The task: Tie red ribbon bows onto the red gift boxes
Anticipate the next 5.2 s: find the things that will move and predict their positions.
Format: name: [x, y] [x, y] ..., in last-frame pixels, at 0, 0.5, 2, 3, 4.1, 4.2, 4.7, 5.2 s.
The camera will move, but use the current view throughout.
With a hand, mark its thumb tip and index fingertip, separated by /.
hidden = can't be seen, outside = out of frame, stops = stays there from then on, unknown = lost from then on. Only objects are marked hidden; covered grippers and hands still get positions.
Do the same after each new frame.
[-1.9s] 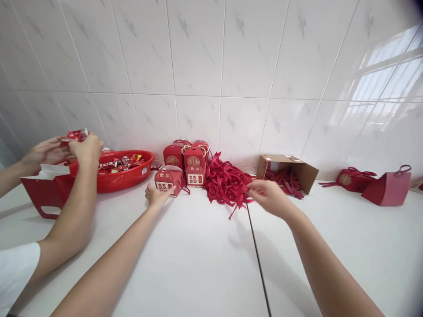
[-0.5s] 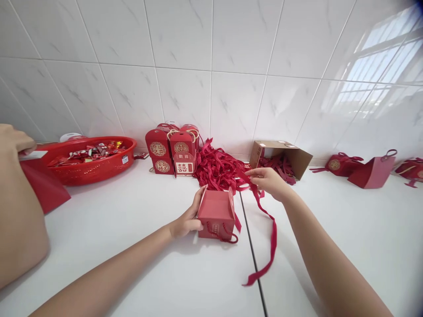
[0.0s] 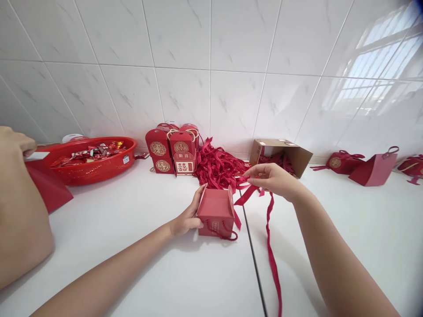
red gift box with rope handle: [216, 213] [217, 212] [216, 213] [216, 213] [226, 227] [226, 227] [225, 223] [225, 220]
red satin ribbon: [269, 233] [270, 241] [270, 242] [270, 243] [274, 250] [273, 250] [270, 247] [244, 212]
left hand: [206, 223]/[209, 184] [206, 223]/[209, 183] [205, 223]/[208, 184] [206, 224]/[209, 184] [213, 240]/[219, 193] [212, 240]/[219, 192] [212, 238]/[217, 191] [214, 236]/[213, 189]
right hand: [248, 183]/[244, 181] [248, 202]/[245, 199] [246, 194]/[244, 196] [242, 197]/[240, 197] [247, 215]/[246, 211] [247, 214]/[241, 207] [255, 197]/[248, 187] [247, 179]/[247, 178]

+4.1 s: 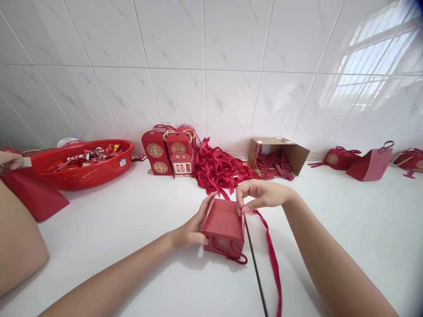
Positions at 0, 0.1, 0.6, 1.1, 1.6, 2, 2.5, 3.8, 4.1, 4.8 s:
red gift box with rope handle: [223, 227] [224, 227] [223, 223] [223, 220] [227, 225] [228, 226] [228, 226] [234, 240] stops
red satin ribbon: [272, 248] [271, 248] [267, 246] [240, 211] [249, 234] [252, 231] [253, 225] [228, 206] [228, 207] [232, 205]
left hand: [211, 241]/[217, 193] [210, 241]/[217, 192] [210, 239]/[215, 191] [213, 236]/[211, 189] [210, 230]/[212, 190] [206, 200]/[210, 204] [192, 203]/[188, 210] [225, 211]/[220, 221] [223, 206]/[218, 217] [204, 233]/[202, 245]
right hand: [244, 215]/[244, 210] [244, 213]/[239, 206] [252, 196]/[245, 186] [243, 179]/[243, 177] [220, 201]/[222, 198] [218, 199]/[220, 199] [240, 176]/[238, 179] [234, 202]/[239, 214] [236, 203]/[241, 215] [253, 224]/[265, 240]

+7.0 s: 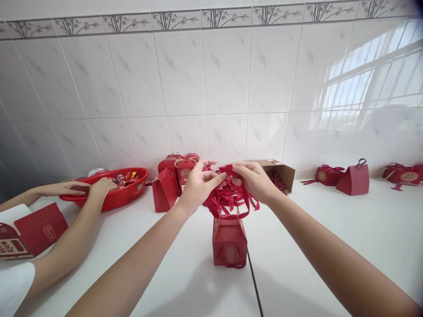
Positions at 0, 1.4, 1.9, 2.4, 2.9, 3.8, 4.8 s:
red gift box with rope handle: [229, 241] [229, 241] [229, 241] [231, 241] [233, 246] [230, 253] [225, 253]
red satin ribbon: [226, 185] [228, 222] [230, 223] [230, 227] [231, 230] [229, 230] [226, 233]
left hand: [228, 174]/[218, 165] [167, 224]/[179, 217] [219, 223]/[213, 222] [220, 227]/[211, 224] [218, 240]/[216, 253] [222, 236]/[236, 234] [215, 227]/[214, 241]
right hand: [229, 166]/[227, 178] [296, 217]/[298, 224] [245, 217]/[240, 213] [241, 222]/[247, 214] [254, 221]/[260, 235] [234, 239]/[236, 240] [246, 238]/[252, 239]

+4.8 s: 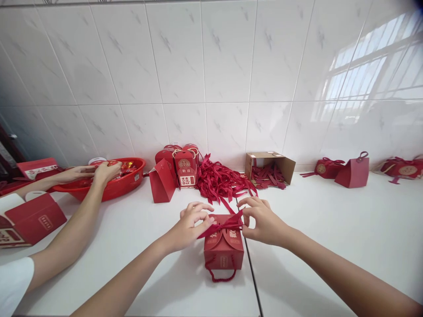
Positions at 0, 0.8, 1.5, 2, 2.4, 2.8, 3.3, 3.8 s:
red gift box with rope handle: [223, 244] [234, 246] [355, 181] stops
red satin ribbon: [225, 225] [234, 222] [368, 172] stops
tapered red gift box: [162, 181] [162, 181] [162, 178] [175, 184] [208, 201] [204, 204] stops
left hand: [213, 219]/[213, 232] [195, 239]/[202, 235] [175, 188]/[154, 189] [176, 184]/[171, 182] [208, 202]/[207, 197] [195, 197]/[177, 179] [196, 195]/[196, 197] [198, 198]/[197, 196]
right hand: [244, 229]/[251, 230] [247, 264]/[238, 214] [323, 230]/[314, 223] [302, 220]/[297, 222] [216, 186]/[217, 167] [212, 190]/[213, 175] [212, 192]/[212, 194] [211, 192]/[210, 195]

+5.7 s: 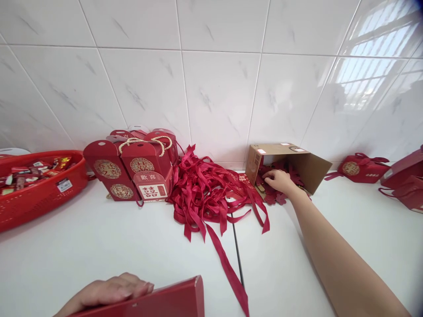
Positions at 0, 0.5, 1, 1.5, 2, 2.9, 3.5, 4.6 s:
right hand: [267, 178]/[262, 179] [265, 181]/[263, 180] [279, 159]/[275, 153] unknown

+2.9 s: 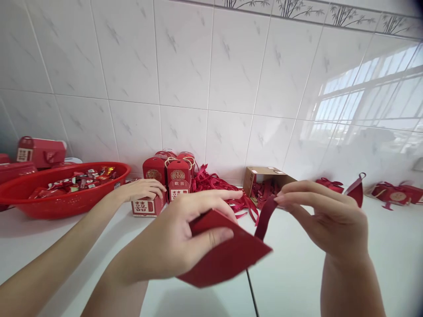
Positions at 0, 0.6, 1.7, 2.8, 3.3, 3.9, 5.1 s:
tapered red gift box: [223, 251] [232, 217] [251, 215] [248, 204] [247, 203] [250, 203] [251, 204]
dark red leather strap: [265, 217] [212, 256] [220, 210] [233, 206] [238, 206] [234, 214] [250, 222]
left hand: [231, 227]/[239, 229] [238, 203]/[247, 196] [248, 209]/[255, 198] [229, 200]/[231, 202] [236, 203]/[238, 205] [243, 209]/[245, 215] [249, 223]/[248, 223]
right hand: [285, 204]/[277, 206] [258, 208]/[251, 210] [252, 201]/[266, 198] [240, 219]/[258, 222] [241, 215]/[257, 219] [245, 215]/[263, 220] [253, 221]/[276, 232]

